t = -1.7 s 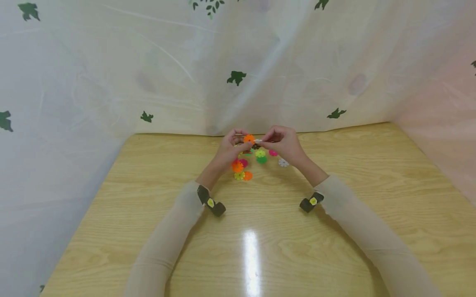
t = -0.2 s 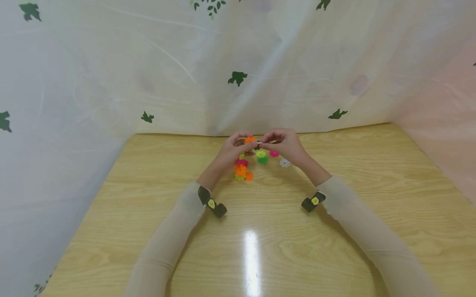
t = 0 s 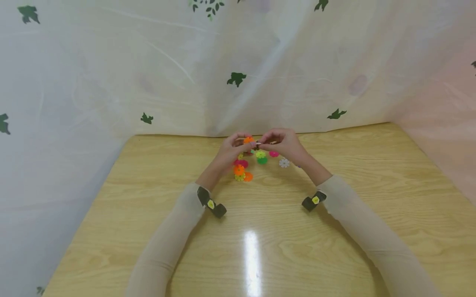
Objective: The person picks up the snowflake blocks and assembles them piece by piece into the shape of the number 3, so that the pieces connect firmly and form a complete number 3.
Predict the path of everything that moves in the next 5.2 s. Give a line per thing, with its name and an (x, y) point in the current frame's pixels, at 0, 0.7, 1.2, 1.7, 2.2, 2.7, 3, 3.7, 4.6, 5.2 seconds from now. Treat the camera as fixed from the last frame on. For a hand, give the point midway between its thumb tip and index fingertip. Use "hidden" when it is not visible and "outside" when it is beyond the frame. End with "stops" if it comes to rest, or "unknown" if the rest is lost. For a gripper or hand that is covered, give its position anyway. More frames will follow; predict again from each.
blue snowflake block: hidden (300, 163) (300, 163) (299, 163) (297, 164) (275, 148) (267, 141) (263, 141) stops
right hand: (261, 144) (288, 155) (299, 162) (300, 163) (296, 162) (276, 145) (270, 138) (266, 139) stops

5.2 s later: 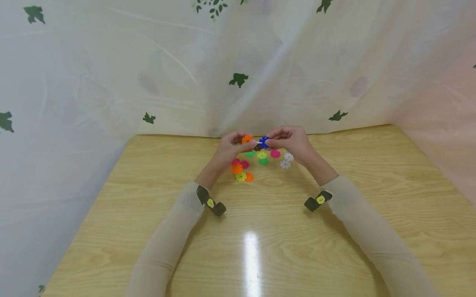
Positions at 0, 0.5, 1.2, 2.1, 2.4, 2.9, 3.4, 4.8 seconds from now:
blue snowflake block: (264, 143) (264, 139) (262, 142) (255, 139) (256, 140) (256, 141) (256, 141) (253, 139)
white snowflake block: (286, 164) (286, 164) (286, 164) (286, 164) (286, 164) (285, 164) (287, 167) (266, 142)
right hand: (267, 140) (268, 137) (266, 138) (274, 149) (281, 160) (285, 164) (287, 168) (267, 141)

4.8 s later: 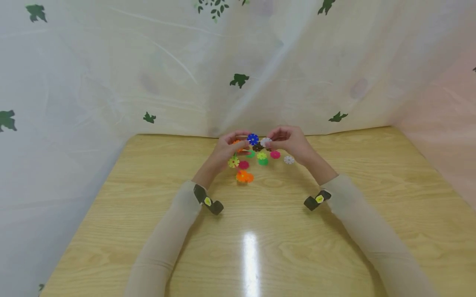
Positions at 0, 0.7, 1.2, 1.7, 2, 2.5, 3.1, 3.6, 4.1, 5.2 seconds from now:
chain of multicolored snowflake blocks: (234, 162) (234, 162) (237, 165) (240, 168) (241, 169) (241, 170) (241, 171) (241, 171) (233, 168) (224, 166)
blue snowflake block: (253, 139) (253, 139) (253, 142) (252, 144) (251, 146) (252, 146) (253, 146) (253, 146) (246, 144) (237, 142)
white snowflake block: (266, 143) (264, 143) (261, 144) (260, 146) (260, 147) (260, 148) (260, 147) (259, 147) (255, 146) (245, 144)
left hand: (250, 138) (251, 139) (252, 141) (254, 144) (254, 145) (255, 145) (254, 145) (254, 145) (249, 145) (240, 143)
right hand: (267, 142) (266, 143) (265, 144) (263, 147) (263, 147) (263, 148) (263, 148) (261, 147) (259, 149) (249, 179)

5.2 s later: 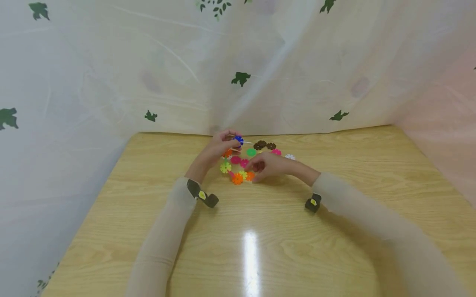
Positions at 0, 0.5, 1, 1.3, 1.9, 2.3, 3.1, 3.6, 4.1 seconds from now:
chain of multicolored snowflake blocks: (225, 164) (226, 165) (229, 166) (230, 166) (232, 166) (233, 166) stops
orange snowflake block: (250, 176) (253, 176) (264, 171) (268, 162) (262, 144) stops
right hand: (250, 177) (256, 178) (265, 170) (267, 158) (264, 142) stops

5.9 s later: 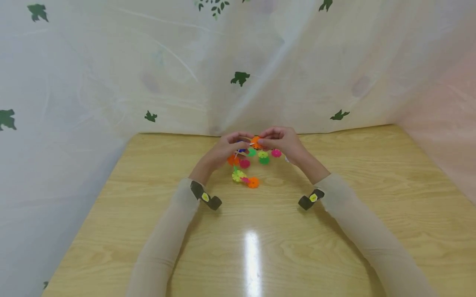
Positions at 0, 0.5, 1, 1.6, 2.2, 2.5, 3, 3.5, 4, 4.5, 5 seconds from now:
chain of multicolored snowflake blocks: (234, 163) (220, 159) (215, 157) (224, 156) (232, 160) (233, 160) (235, 160) (237, 162) (239, 169) (240, 172) (241, 173)
blue snowflake block: (242, 151) (230, 149) (225, 148) (232, 145) (238, 144) (239, 145) (241, 145) (243, 148) (241, 154) (240, 157) (240, 157)
white snowflake block: (249, 146) (239, 144) (234, 143) (239, 138) (246, 140) (247, 140) (247, 141) (249, 143) (247, 149) (246, 152) (247, 152)
orange snowflake block: (256, 143) (246, 142) (241, 141) (245, 134) (252, 136) (253, 137) (254, 137) (255, 138) (253, 141) stops
yellow snowflake block: hidden (242, 177) (242, 177) (255, 177) (263, 141) (264, 139) (262, 139) (262, 139) (260, 142) stops
left hand: (251, 141) (241, 141) (236, 139) (241, 135) (248, 137) (248, 136) (249, 137) (251, 137) (251, 140) stops
right hand: (260, 139) (256, 153) (243, 174) (255, 176) (265, 141) (266, 140) (266, 140) (265, 139) (261, 142) stops

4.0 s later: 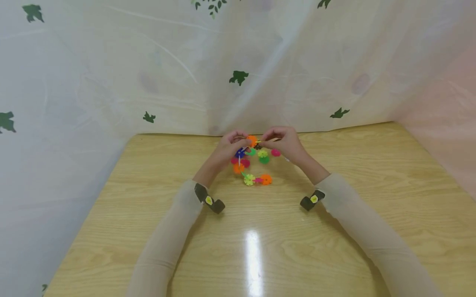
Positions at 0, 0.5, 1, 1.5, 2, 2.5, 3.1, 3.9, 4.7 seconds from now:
white snowflake block: (288, 157) (288, 157) (288, 157) (288, 157) (288, 157) (288, 157) (289, 156) (284, 150) (264, 140)
right hand: (261, 142) (260, 143) (262, 144) (261, 144) (259, 144) (273, 144) (287, 158) (283, 148) (268, 139)

